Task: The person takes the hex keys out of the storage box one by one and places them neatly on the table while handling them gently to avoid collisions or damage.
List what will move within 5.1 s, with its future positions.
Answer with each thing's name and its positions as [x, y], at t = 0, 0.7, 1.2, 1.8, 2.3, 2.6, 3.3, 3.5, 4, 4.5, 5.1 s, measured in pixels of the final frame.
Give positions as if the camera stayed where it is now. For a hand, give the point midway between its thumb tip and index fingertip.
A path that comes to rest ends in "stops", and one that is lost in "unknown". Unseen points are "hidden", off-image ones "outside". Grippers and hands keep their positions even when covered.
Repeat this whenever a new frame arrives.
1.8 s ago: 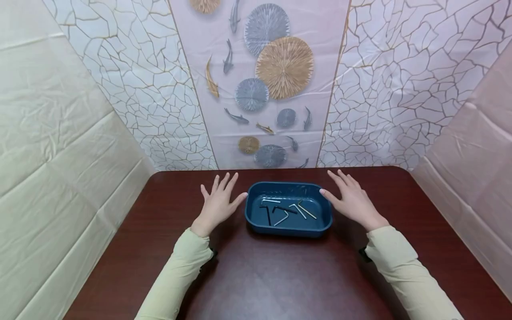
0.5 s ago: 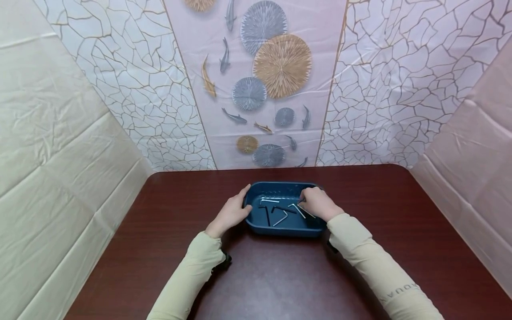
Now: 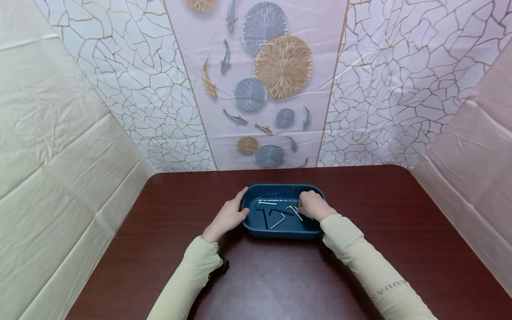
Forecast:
blue plastic storage box: [284, 212] [285, 212] [285, 212] [285, 212] [285, 212] [286, 212] [285, 212] [285, 212] [285, 212] [282, 215] [275, 217]
gold hex key: [301, 212] [303, 214] [299, 212] [299, 211] [298, 210] [302, 203] [320, 194] [325, 191] [336, 200] [335, 215] [334, 219]
left hand: [253, 196] [253, 197] [253, 197] [253, 197] [253, 197] [253, 197] [253, 197] [253, 197] [252, 198] [249, 201] [242, 204]
right hand: [306, 209] [304, 210] [305, 209] [299, 202] [298, 201] [301, 195] [321, 186] [327, 184] [338, 191] [335, 204] [333, 210]

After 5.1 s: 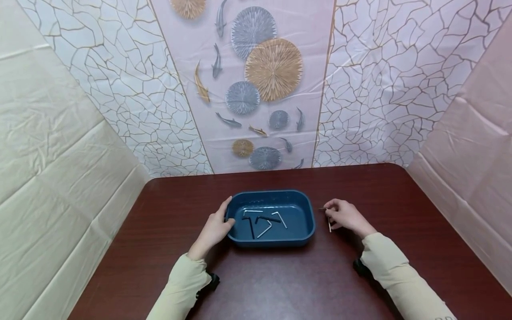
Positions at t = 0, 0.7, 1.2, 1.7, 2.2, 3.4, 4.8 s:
right hand: [329, 209] [324, 212] [323, 212] [323, 210] [322, 198] [290, 198] [282, 214]

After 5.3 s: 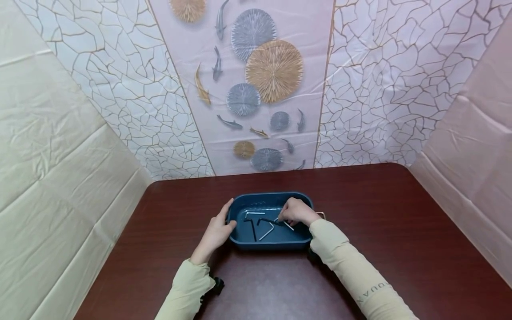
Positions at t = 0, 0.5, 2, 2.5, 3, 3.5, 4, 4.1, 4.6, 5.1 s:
silver hex key: [286, 223] [285, 223] [279, 208] [280, 203] [300, 196] [323, 201] [332, 207] [332, 208] [334, 217] [334, 220]
right hand: [284, 218] [284, 218] [280, 199] [283, 194] [302, 186] [325, 191] [333, 196] [332, 198] [333, 207] [334, 211]

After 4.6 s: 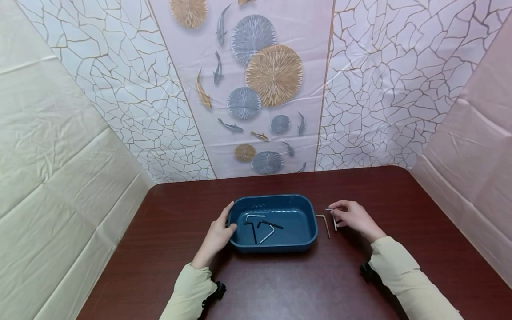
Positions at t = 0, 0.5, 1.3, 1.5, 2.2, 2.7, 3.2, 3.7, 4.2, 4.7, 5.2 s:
right hand: [334, 210] [335, 213] [336, 215] [335, 215] [336, 216] [335, 215] [335, 214] [329, 200] [310, 195] [301, 198] [289, 211]

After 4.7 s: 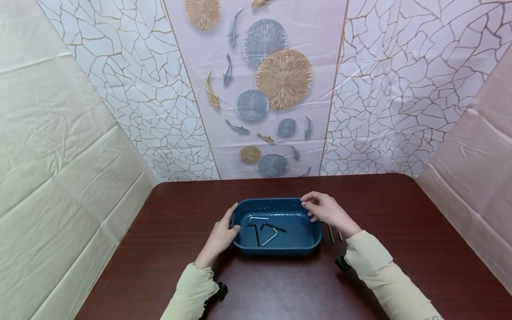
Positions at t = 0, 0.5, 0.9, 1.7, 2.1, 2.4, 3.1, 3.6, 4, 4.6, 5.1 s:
silver hex key: [272, 237] [272, 237] [272, 237] [269, 240] [272, 240] [280, 240] [280, 240] [280, 237] [278, 235] [281, 225] [293, 214]
right hand: [306, 202] [294, 214] [286, 224] [279, 234] [278, 234] [279, 232] [281, 234] [279, 229] [278, 226] [280, 215] [292, 204]

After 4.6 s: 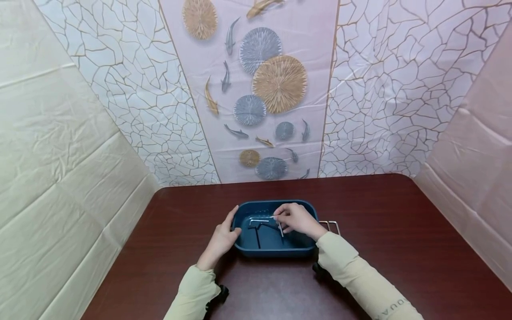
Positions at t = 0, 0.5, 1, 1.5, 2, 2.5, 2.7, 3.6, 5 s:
silver hex key: [281, 227] [291, 215] [313, 209] [343, 213] [350, 223] [350, 230] stops
right hand: [279, 216] [290, 205] [312, 197] [341, 201] [347, 212] [347, 220] stops

